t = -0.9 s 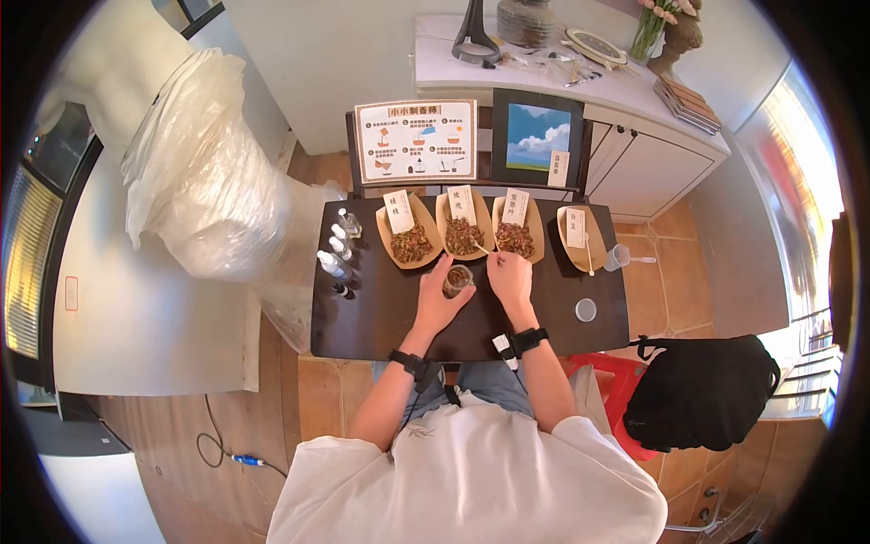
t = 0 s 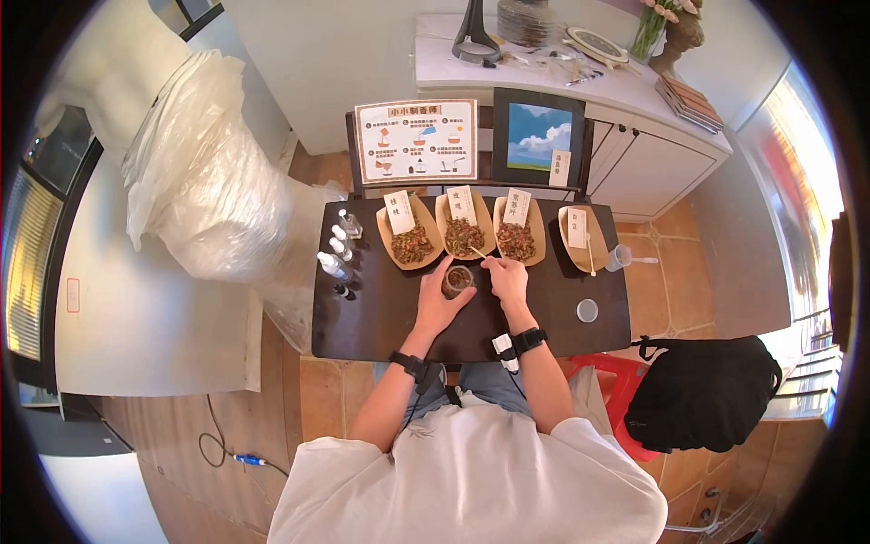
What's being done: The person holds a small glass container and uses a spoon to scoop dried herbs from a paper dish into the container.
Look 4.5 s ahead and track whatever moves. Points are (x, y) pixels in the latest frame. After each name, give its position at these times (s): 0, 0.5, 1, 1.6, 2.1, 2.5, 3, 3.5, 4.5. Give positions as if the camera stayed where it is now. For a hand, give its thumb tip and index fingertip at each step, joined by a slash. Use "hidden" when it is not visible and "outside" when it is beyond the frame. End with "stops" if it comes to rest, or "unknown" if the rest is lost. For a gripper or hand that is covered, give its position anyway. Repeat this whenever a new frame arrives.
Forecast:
small wooden spoon: (480, 253) (481, 252) (480, 268) (470, 282) (481, 260) (467, 250) (464, 257) (472, 257) (478, 251)
right hand: (489, 259)/(486, 266) (493, 261)/(490, 266) (494, 275)/(490, 281) (484, 290)/(485, 289) (496, 272)/(498, 270) (481, 258)/(479, 265) (479, 263)/(477, 274) (480, 261)/(483, 272) (486, 257)/(489, 267)

